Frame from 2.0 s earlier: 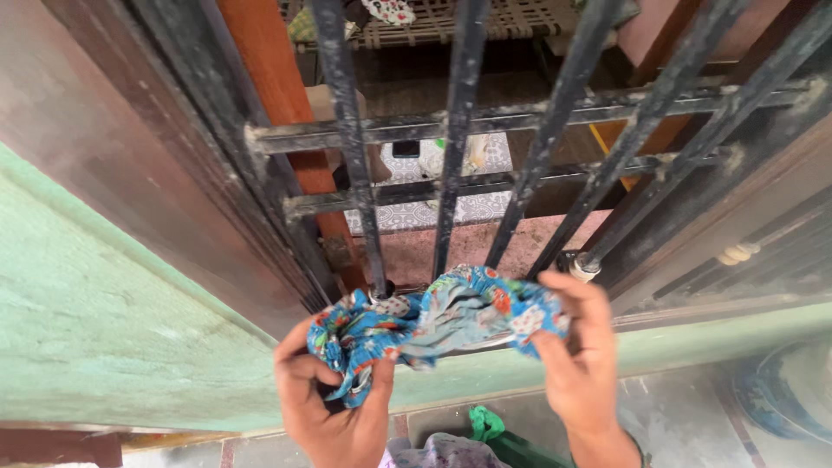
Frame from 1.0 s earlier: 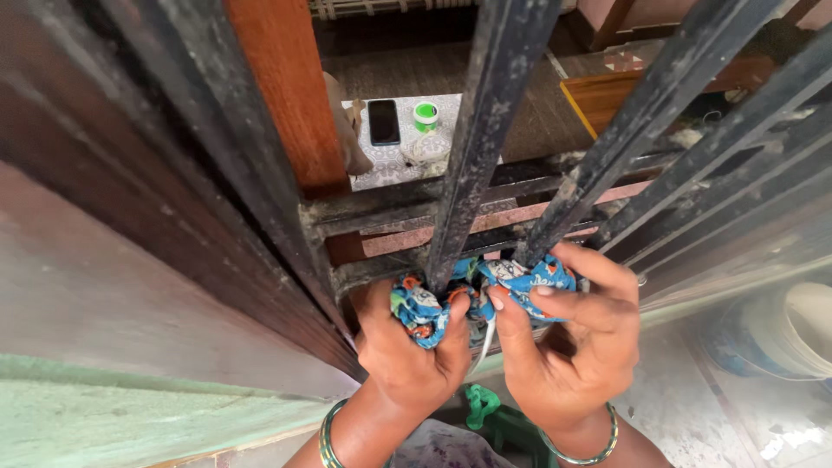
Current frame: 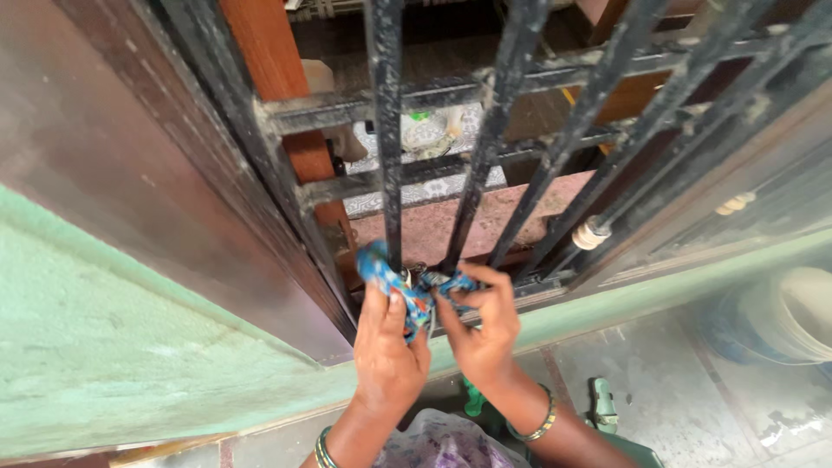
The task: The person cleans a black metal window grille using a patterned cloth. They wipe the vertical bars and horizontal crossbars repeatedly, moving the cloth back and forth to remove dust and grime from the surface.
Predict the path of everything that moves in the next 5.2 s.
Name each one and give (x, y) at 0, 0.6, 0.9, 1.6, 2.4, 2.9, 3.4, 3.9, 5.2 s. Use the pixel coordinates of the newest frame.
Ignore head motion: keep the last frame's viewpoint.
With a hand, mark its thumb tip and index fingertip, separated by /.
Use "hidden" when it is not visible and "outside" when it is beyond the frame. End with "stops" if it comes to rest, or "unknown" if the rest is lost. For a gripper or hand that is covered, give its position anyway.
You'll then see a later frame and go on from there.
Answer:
blue patterned cloth: (413, 289) (533, 244) (542, 210) (502, 248) (484, 298) (628, 171) (578, 213) (558, 235) (452, 276)
left hand: (418, 319)/(394, 287) (511, 267)/(488, 257) (534, 229)/(489, 175) (491, 255)/(449, 229) (469, 312)/(451, 281) (557, 213)/(540, 162) (547, 227)/(521, 187) (512, 274)/(498, 229) (426, 302)/(427, 279)
right hand: (441, 294)/(459, 296) (580, 241)/(605, 230) (571, 180)/(613, 177) (515, 253)/(541, 246) (504, 307)/(512, 299) (659, 183)/(699, 171) (596, 217)/(631, 196) (587, 233)/(617, 212) (483, 278)/(484, 271)

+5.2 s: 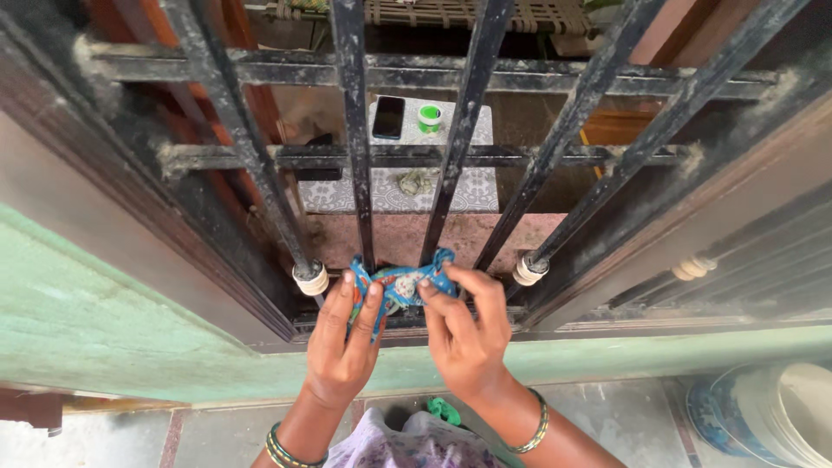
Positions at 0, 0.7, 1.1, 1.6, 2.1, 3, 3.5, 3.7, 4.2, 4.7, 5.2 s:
blue patterned cloth: (400, 285) (365, 273) (345, 231) (364, 293) (370, 301) (368, 314) (370, 305) (371, 311) (373, 322) (444, 334) (459, 300)
left hand: (374, 306)/(375, 282) (340, 303)/(311, 272) (287, 257)/(298, 225) (317, 326)/(333, 301) (326, 324)/(334, 298) (331, 331)/(338, 311) (334, 326)/(341, 303) (331, 322)/(345, 304) (345, 345)/(354, 322) (410, 366)/(424, 339) (433, 318)/(446, 297)
right hand: (430, 294)/(428, 286) (424, 288)/(416, 265) (400, 238)/(392, 214) (402, 311)/(396, 295) (392, 313)/(391, 298) (389, 317)/(390, 311) (394, 314)/(398, 308) (389, 307)/(393, 303) (396, 346)/(394, 339) (468, 348)/(472, 340) (484, 310)/(486, 302)

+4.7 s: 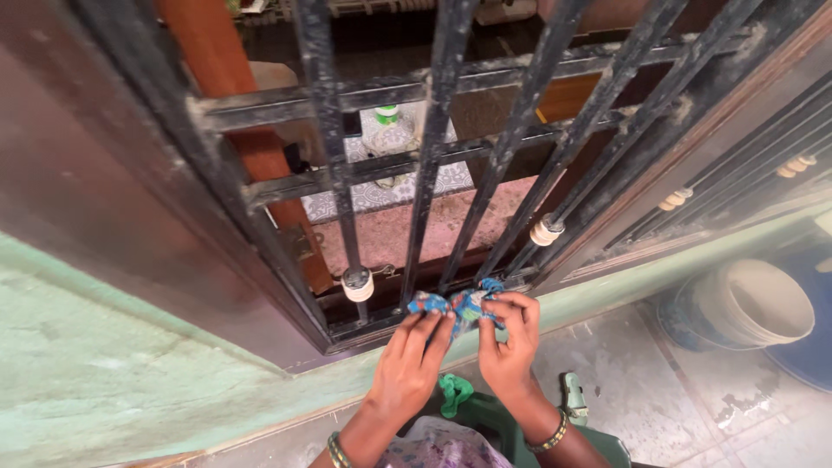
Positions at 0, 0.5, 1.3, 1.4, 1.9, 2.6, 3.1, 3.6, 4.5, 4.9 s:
blue patterned cloth: (460, 307) (469, 271) (453, 297) (457, 302) (499, 263) (483, 288) (482, 299) (459, 308) (431, 319) (478, 303)
left hand: (439, 344)/(447, 315) (451, 293)/(461, 270) (442, 322)/(447, 303) (441, 339)/(452, 311) (488, 283)/(497, 260) (470, 317)/(478, 293) (455, 328)/(461, 294) (434, 337)/(438, 302) (415, 337)/(416, 304) (462, 322)/(466, 291)
right hand: (483, 314)/(486, 305) (491, 274)/(493, 267) (478, 307)/(475, 300) (482, 310)/(481, 301) (515, 267)/(519, 257) (503, 302)/(507, 296) (505, 301)/(498, 286) (463, 318)/(480, 293) (444, 323)/(435, 305) (491, 311)/(485, 290)

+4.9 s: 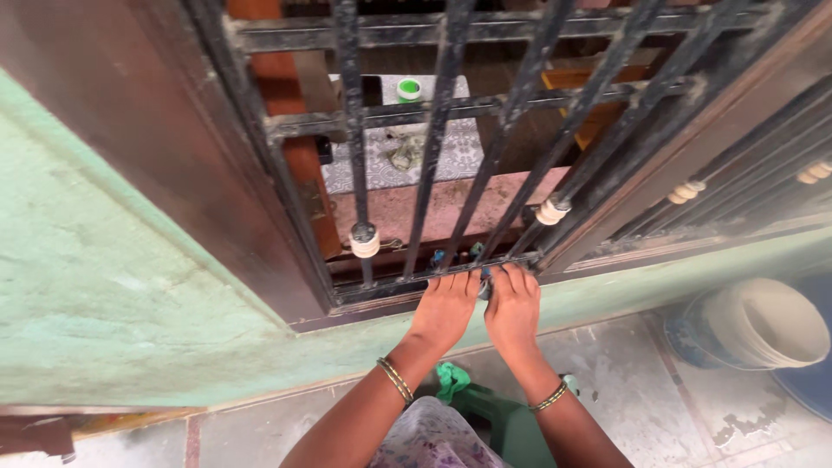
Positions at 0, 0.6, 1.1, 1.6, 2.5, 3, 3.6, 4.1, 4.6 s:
blue patterned cloth: (484, 279) (391, 299) (427, 295) (494, 271) (389, 296) (448, 293) (488, 255) (452, 286) (388, 313)
left hand: (466, 297)/(473, 267) (379, 327)/(372, 292) (419, 319)/(413, 282) (484, 293)/(486, 259) (375, 322)/(372, 283) (434, 310)/(434, 280) (494, 290)/(497, 276) (432, 304)/(440, 275) (372, 345)/(375, 309)
right hand: (496, 288)/(492, 267) (390, 313)/(389, 292) (451, 307)/(432, 282) (511, 283)/(502, 260) (412, 316)/(396, 284) (473, 300)/(457, 276) (512, 283)/(513, 269) (465, 307)/(462, 274) (415, 327)/(397, 302)

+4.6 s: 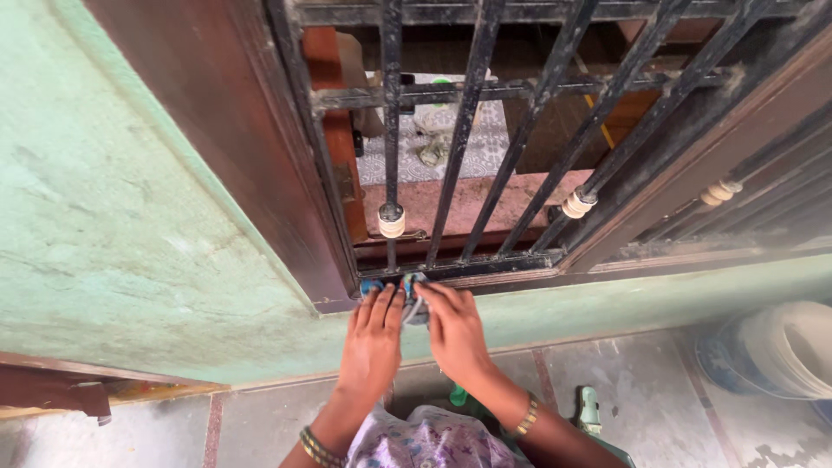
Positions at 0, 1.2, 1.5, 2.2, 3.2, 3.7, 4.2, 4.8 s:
blue patterned cloth: (408, 294) (456, 254) (491, 245) (576, 186) (442, 170) (427, 243) (435, 250) (506, 218)
left hand: (390, 325)/(395, 289) (439, 285)/(450, 264) (470, 276)/(492, 252) (536, 208)/(560, 193) (389, 204)/(407, 170) (394, 268)/(405, 241) (395, 269)/(403, 254) (459, 257)/(485, 227)
right hand: (434, 310)/(418, 283) (483, 265)/(477, 249) (526, 261)/(526, 242) (614, 196)/(612, 181) (476, 181)/(485, 166) (450, 252)/(452, 241) (454, 256)/(455, 249) (532, 238)/(540, 220)

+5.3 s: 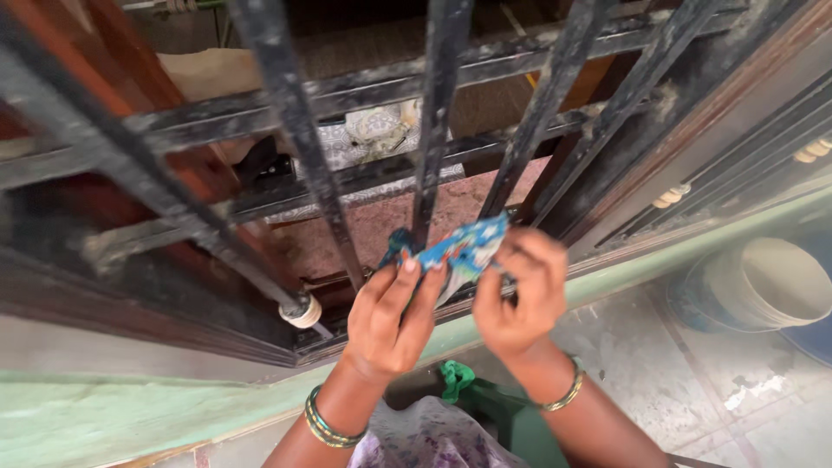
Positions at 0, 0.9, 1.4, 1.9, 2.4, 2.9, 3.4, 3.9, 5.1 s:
blue patterned cloth: (458, 251) (532, 181) (496, 232) (477, 265) (462, 274) (454, 206) (431, 246) (426, 298) (345, 334)
left hand: (423, 264)/(432, 262) (479, 224)/(513, 194) (451, 265)/(478, 240) (448, 295)/(468, 268) (441, 305)/(454, 282) (400, 248)/(419, 214) (386, 275)/(402, 248) (402, 330)/(407, 296) (312, 361)/(316, 329)
right hand: (496, 252)/(500, 245) (607, 189)/(608, 169) (534, 222)/(535, 223) (524, 265)/(519, 254) (496, 277)/(491, 274) (509, 215)/(507, 205) (468, 252)/(461, 250) (452, 309)/(441, 295) (384, 332)/(368, 322)

